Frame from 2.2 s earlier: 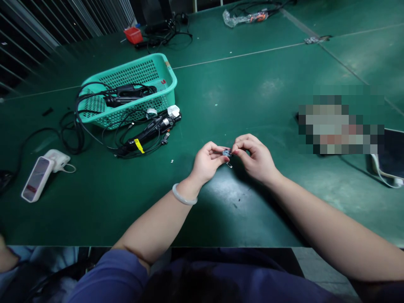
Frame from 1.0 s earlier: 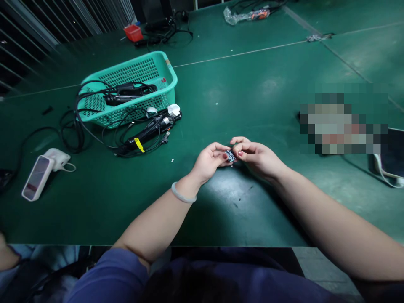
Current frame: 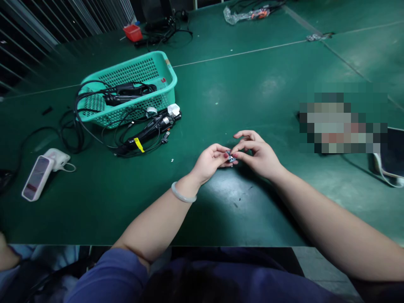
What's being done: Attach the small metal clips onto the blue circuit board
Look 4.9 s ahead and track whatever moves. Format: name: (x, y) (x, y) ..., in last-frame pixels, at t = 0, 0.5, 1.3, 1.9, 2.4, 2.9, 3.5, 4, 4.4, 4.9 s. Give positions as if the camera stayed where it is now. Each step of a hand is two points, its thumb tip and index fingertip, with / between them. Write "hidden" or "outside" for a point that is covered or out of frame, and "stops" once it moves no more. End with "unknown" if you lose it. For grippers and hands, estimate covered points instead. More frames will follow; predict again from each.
small blue circuit board: (231, 157) (231, 158) (231, 160) (227, 153) (221, 147) (226, 150) (220, 148) (222, 148) (223, 149) (225, 152)
left hand: (233, 153)/(228, 152) (234, 155)/(229, 155) (235, 156)/(230, 156) (231, 151)/(224, 151) (221, 143)/(215, 145) (229, 151)/(223, 143) (229, 147)/(224, 140) (229, 151)/(221, 144) unknown
right hand: (232, 153)/(231, 154) (235, 156)/(234, 160) (235, 156)/(232, 163) (231, 159)/(230, 158) (229, 161)/(230, 157) (238, 158)/(229, 161) (229, 151)/(218, 151) (164, 157)/(160, 160) (181, 146)/(177, 147) (230, 147)/(225, 148)

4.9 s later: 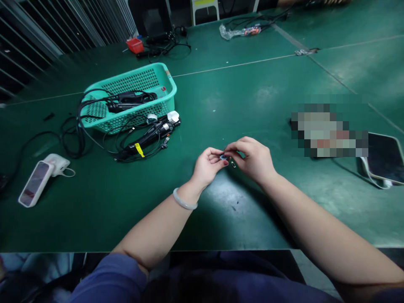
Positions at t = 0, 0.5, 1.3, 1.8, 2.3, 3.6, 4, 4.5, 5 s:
small blue circuit board: (223, 157) (221, 157) (221, 153) (219, 152) (221, 153) (220, 151) (197, 151) (159, 173) (167, 170)
rectangular slotted metal clip: (234, 165) (234, 165) (234, 165) hidden hidden hidden hidden hidden (176, 175)
left hand: (232, 161)/(221, 154) (231, 161)/(222, 154) (226, 155)/(220, 151) (225, 156)/(218, 151) (226, 156)/(219, 151) (220, 151)/(220, 147) (193, 152)/(197, 145) (162, 172)/(159, 168) (170, 169)/(170, 167)
right hand: (228, 152)/(223, 153) (230, 153)/(220, 157) (237, 151)/(231, 150) (234, 160)/(233, 162) (235, 158)/(233, 161) (235, 147)/(230, 147) (229, 150)/(224, 151) stops

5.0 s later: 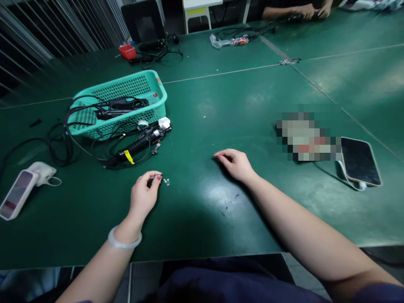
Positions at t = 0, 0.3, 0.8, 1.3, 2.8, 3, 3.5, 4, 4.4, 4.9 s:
small blue circuit board: (157, 177) (192, 164) (195, 157) (195, 154) (209, 162) (210, 162) (208, 163) (198, 154) (205, 159) (208, 164)
rectangular slotted metal clip: (167, 182) (177, 181) (197, 180) stops
left hand: (160, 176)/(161, 174) (196, 163)/(196, 163) (194, 152)/(194, 152) (195, 151)/(192, 149) (214, 168)/(212, 152) (213, 168)/(212, 153) (212, 169)/(213, 155) (199, 155)/(200, 149) (208, 159)/(205, 153) (214, 167)/(210, 159)
right hand: (218, 156)/(213, 157) (218, 158)/(213, 159) (204, 180)/(204, 165) (202, 173)/(200, 171) (213, 160)/(211, 157) (214, 160)/(212, 158) (211, 162)/(212, 157) (215, 170)/(214, 171) (217, 163)/(215, 164) (217, 162)/(215, 165)

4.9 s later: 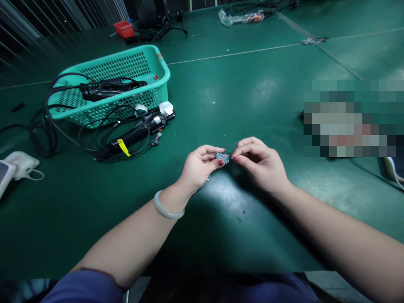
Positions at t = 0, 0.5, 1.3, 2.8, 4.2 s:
small blue circuit board: (222, 157) (222, 158) (209, 146) (218, 152) (211, 147)
rectangular slotted metal clip: (208, 178) (208, 178) (208, 178) (229, 160) hidden
left hand: (230, 161)/(223, 152) (231, 162)/(223, 153) (212, 147)/(207, 141) (224, 155)/(216, 147) (216, 150)/(208, 143)
right hand: (233, 155)/(231, 158) (229, 160)/(227, 162) (210, 181)/(208, 173) (238, 156)/(232, 161) (221, 164)/(219, 162)

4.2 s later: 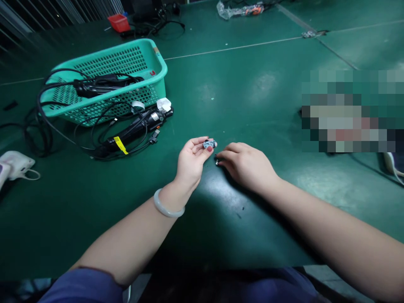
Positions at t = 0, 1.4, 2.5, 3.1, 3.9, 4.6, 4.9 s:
small blue circuit board: (210, 144) (219, 153) (212, 145) (219, 150) (233, 170) (221, 153) (220, 151)
tiny metal contact clip: (217, 162) (221, 150) hidden (228, 148) (232, 164) (253, 184) (244, 175)
left hand: (215, 147)/(207, 140) (231, 158)/(218, 148) (216, 147)/(207, 142) (225, 154)/(215, 146) (237, 169)/(234, 160) (223, 152)/(223, 146) (221, 151)/(220, 145)
right hand: (220, 160)/(219, 159) (225, 149)/(220, 150) (217, 156)/(217, 158) (236, 146)/(232, 150) (238, 156)/(235, 168) (257, 182)/(256, 183) (246, 168)/(246, 175)

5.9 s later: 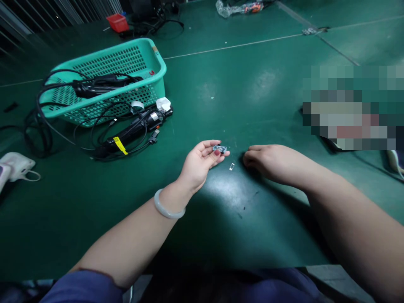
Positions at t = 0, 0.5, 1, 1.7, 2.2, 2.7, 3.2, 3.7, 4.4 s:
small blue circuit board: (220, 149) (220, 150) (220, 151) (221, 151) (224, 154) (225, 158) (222, 154) (219, 152) (217, 151)
rectangular slotted metal clip: (232, 167) (232, 167) (232, 167) (232, 167) (232, 167) (232, 167) (232, 167) (229, 162) (226, 157)
tiny metal contact clip: (245, 167) (248, 166) (248, 166) (243, 156) (239, 149) (232, 156) (240, 150) hidden hidden
left hand: (221, 150)/(219, 144) (223, 151)/(219, 145) (226, 153)/(218, 145) (227, 153)/(218, 145) (231, 160)/(220, 151) (233, 163)/(222, 155) (228, 158)/(219, 151) (226, 157)/(216, 148) (223, 156)/(213, 147)
right hand: (249, 162)/(250, 169) (258, 159)/(250, 163) (255, 161)/(249, 163) (253, 165)/(252, 170) (245, 148)/(242, 152) (238, 157)/(236, 162) (244, 151)/(240, 154) (233, 161)/(228, 164) (230, 152)/(228, 153)

